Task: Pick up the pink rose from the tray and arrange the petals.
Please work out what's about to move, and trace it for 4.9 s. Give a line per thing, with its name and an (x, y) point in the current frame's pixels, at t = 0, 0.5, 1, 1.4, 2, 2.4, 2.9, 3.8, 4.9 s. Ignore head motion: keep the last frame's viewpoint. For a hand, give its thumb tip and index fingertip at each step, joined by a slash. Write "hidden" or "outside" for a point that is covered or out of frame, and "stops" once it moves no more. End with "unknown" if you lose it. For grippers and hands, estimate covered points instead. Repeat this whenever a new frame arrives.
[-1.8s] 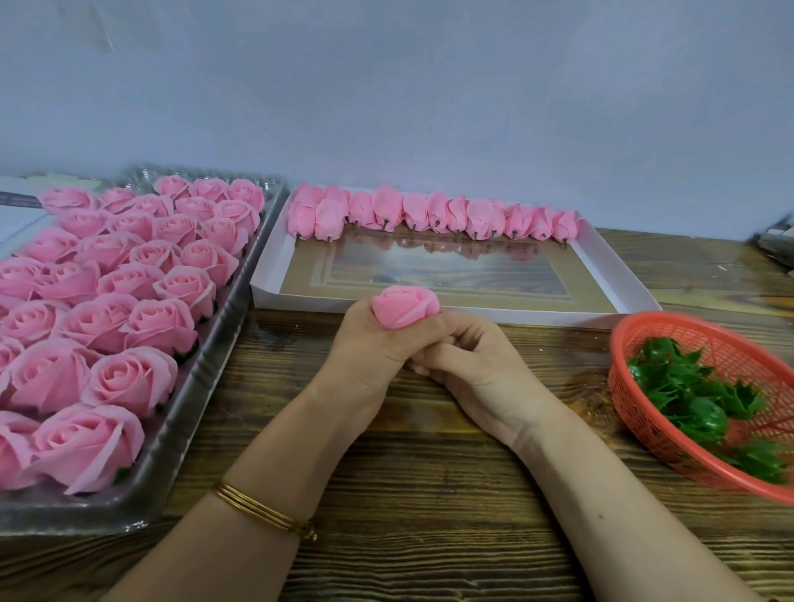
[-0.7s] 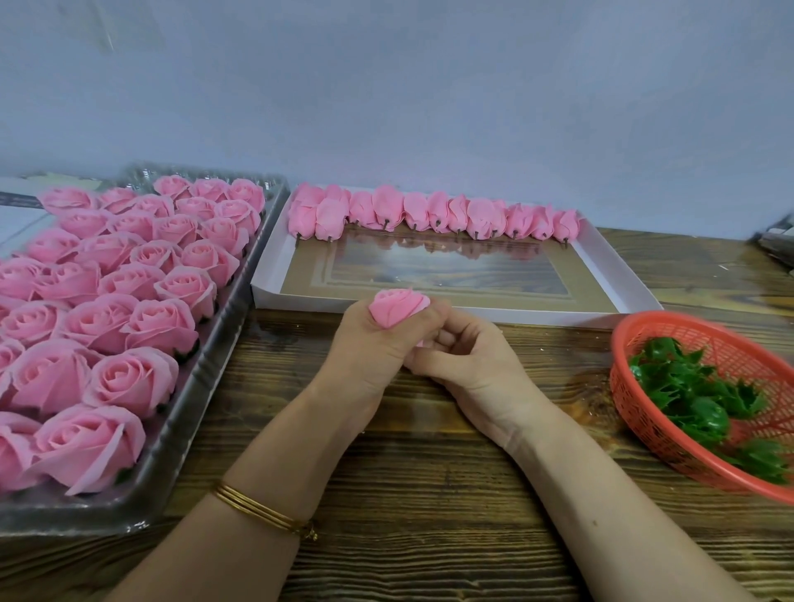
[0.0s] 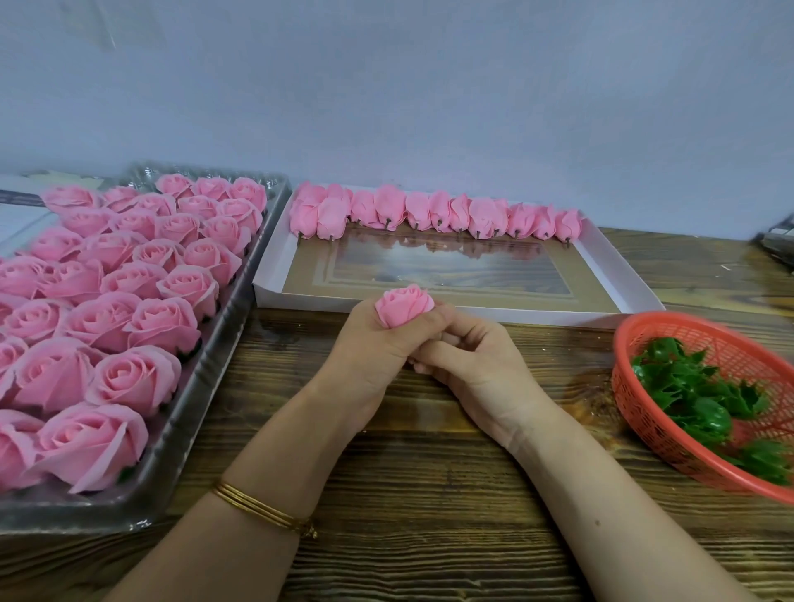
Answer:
pink rose: (404, 307) (415, 311) (412, 315) (396, 306) (410, 327) (413, 338) (414, 335) (408, 327) (377, 310)
left hand: (447, 313)/(452, 320) (456, 327)/(462, 319) (456, 313)/(468, 320) (446, 304)/(443, 317) (448, 340)/(438, 345) (457, 358)/(436, 359) (464, 346)/(437, 361) (445, 311)/(440, 344) (402, 268)/(410, 308)
right hand: (405, 351)/(397, 327) (420, 342)/(398, 342) (419, 333)/(391, 338) (431, 335)/(399, 327) (422, 331)/(430, 335) (425, 346)/(424, 340) (420, 360)/(427, 336) (424, 376)/(409, 320) (398, 357)/(419, 342)

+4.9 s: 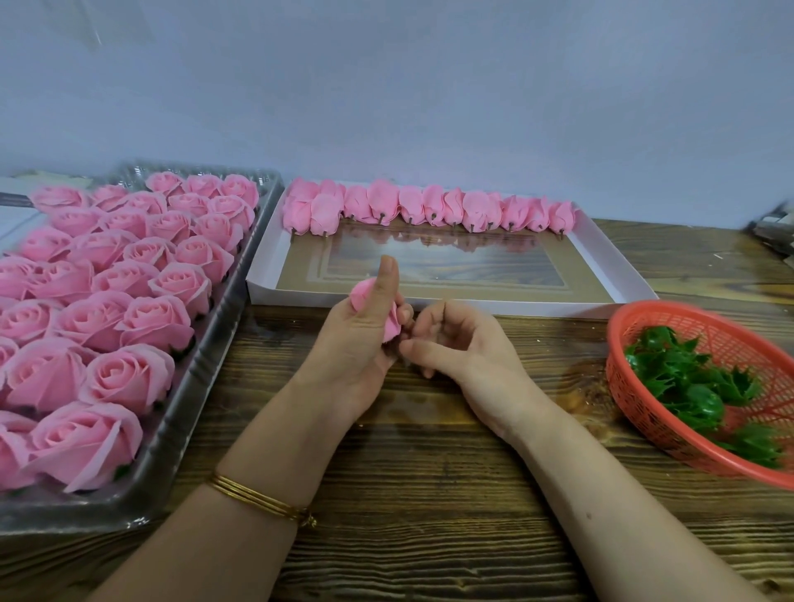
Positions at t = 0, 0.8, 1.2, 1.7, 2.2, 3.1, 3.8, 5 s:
pink rose: (371, 304) (386, 306) (387, 306) (391, 307) (398, 310) (377, 300) (382, 296) (373, 301)
left hand: (395, 261)/(404, 301) (419, 272)/(420, 321) (426, 275)/(419, 317) (430, 280)/(423, 318) (438, 285)/(441, 314) (409, 267)/(408, 306) (431, 276)/(416, 311) (416, 276)/(410, 303)
right hand: (393, 351)/(414, 335) (403, 341)/(419, 345) (407, 330)/(421, 348) (415, 328)/(426, 349) (420, 313)/(438, 339) (376, 348)/(401, 334) (390, 345)/(396, 338) (425, 326)/(416, 316)

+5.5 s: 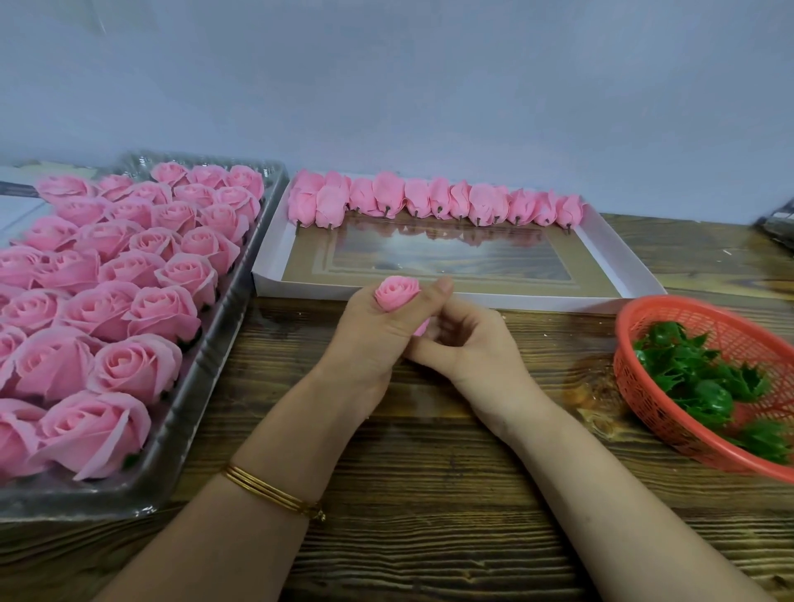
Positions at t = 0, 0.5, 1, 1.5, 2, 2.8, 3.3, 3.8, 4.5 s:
pink rose: (397, 295) (402, 292) (406, 292) (403, 289) (404, 292) (409, 287) (412, 288) (417, 300) (418, 291)
left hand: (448, 284)/(443, 300) (444, 287)/(450, 295) (453, 287)/(447, 304) (455, 292)/(461, 306) (449, 294)/(448, 308) (453, 291)/(453, 292) (454, 297)/(453, 302) (429, 321)/(452, 314) (416, 304)/(448, 289)
right hand: (394, 344)/(396, 321) (395, 342)/(396, 321) (404, 343)/(396, 325) (401, 342)/(394, 319) (403, 346)/(401, 319) (404, 330)/(394, 314) (403, 333)/(399, 323) (418, 327)/(394, 315) (421, 316)/(422, 316)

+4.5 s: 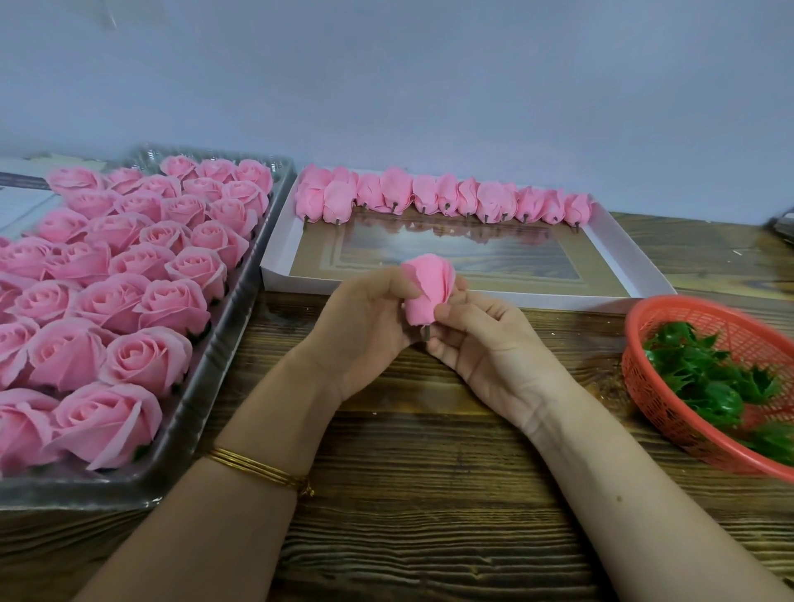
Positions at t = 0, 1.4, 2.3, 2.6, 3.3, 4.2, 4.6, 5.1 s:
pink rose: (428, 288) (416, 293) (407, 286) (427, 309) (421, 299) (417, 290) stops
left hand: (426, 301)/(458, 286) (454, 288)/(473, 301) (442, 283)/(444, 298) (471, 317)/(471, 305) (463, 297)/(462, 317) (464, 290)/(459, 304) (460, 288)/(466, 296) (458, 288)/(467, 294)
right hand: (431, 313)/(432, 313) (415, 324)/(409, 324) (450, 297)/(456, 287) (438, 297)/(432, 292) (452, 286)/(441, 295) (411, 345)/(404, 303) (410, 346)/(402, 302) (415, 346)/(407, 306)

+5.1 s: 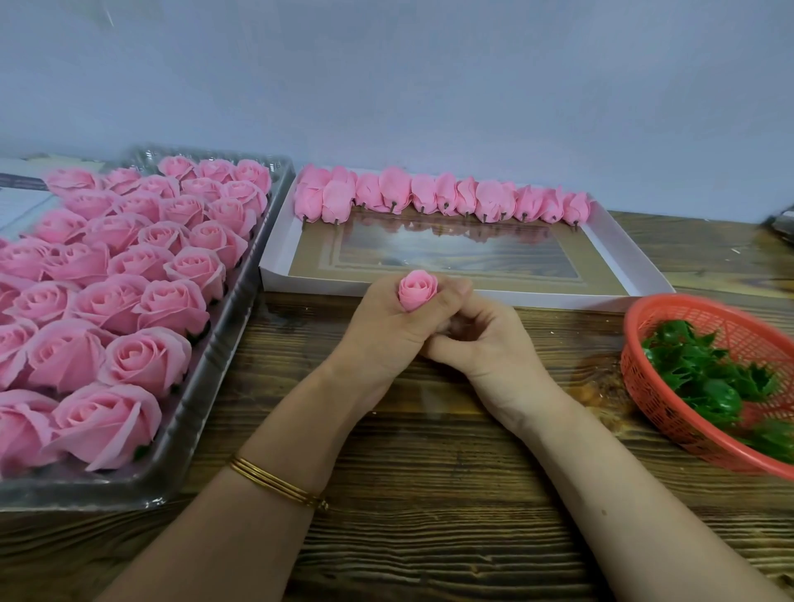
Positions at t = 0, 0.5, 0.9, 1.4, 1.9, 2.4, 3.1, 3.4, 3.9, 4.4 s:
pink rose: (417, 289) (416, 289) (411, 288) (416, 290) (425, 310) (424, 306) (403, 283) (408, 285) (411, 287) (415, 292)
left hand: (457, 287)/(466, 293) (457, 283)/(464, 291) (457, 279)/(464, 294) (457, 284)/(456, 301) (471, 310)/(463, 311) (471, 307)/(448, 313) (446, 272)/(437, 286) (454, 278)/(444, 292) (463, 292)/(446, 292) (473, 307)/(447, 281)
right hand: (414, 346)/(406, 306) (405, 338)/(411, 298) (403, 345)/(410, 303) (418, 345)/(411, 309) (431, 302)/(446, 295) (427, 302)/(449, 296) (407, 333)/(435, 281) (405, 339)/(427, 284) (406, 342)/(443, 293) (409, 347)/(403, 295)

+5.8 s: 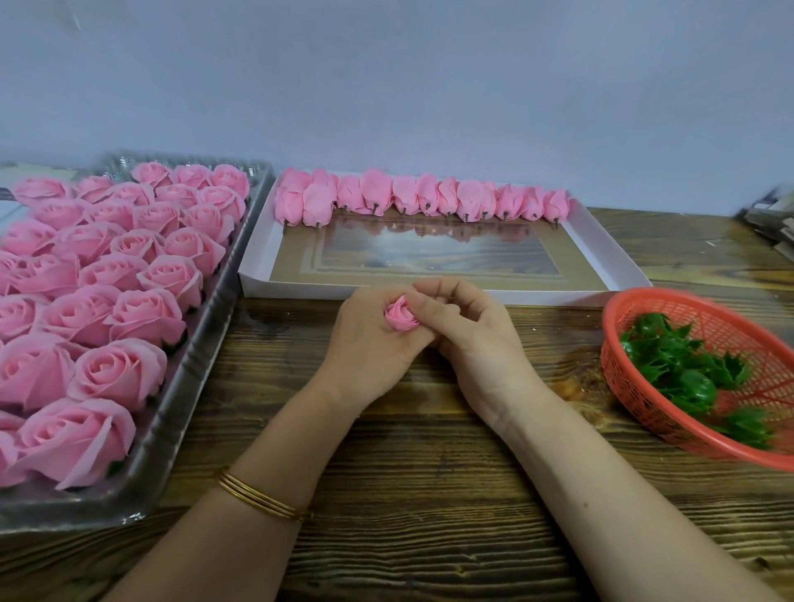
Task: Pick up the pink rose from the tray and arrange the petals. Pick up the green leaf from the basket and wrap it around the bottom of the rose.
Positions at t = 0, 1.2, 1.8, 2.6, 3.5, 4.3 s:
pink rose: (402, 313) (392, 291) (388, 289) (387, 290) (387, 289) (371, 279)
left hand: (456, 311)/(464, 309) (436, 275)/(420, 307) (432, 274)/(419, 305) (433, 276)/(418, 304) (432, 276)/(418, 300) (413, 249)/(420, 292)
right hand: (397, 304)/(409, 292) (589, 252)/(588, 241) (641, 311)/(651, 316) (649, 328)/(643, 325) (644, 309)/(641, 308) (469, 291)/(472, 263)

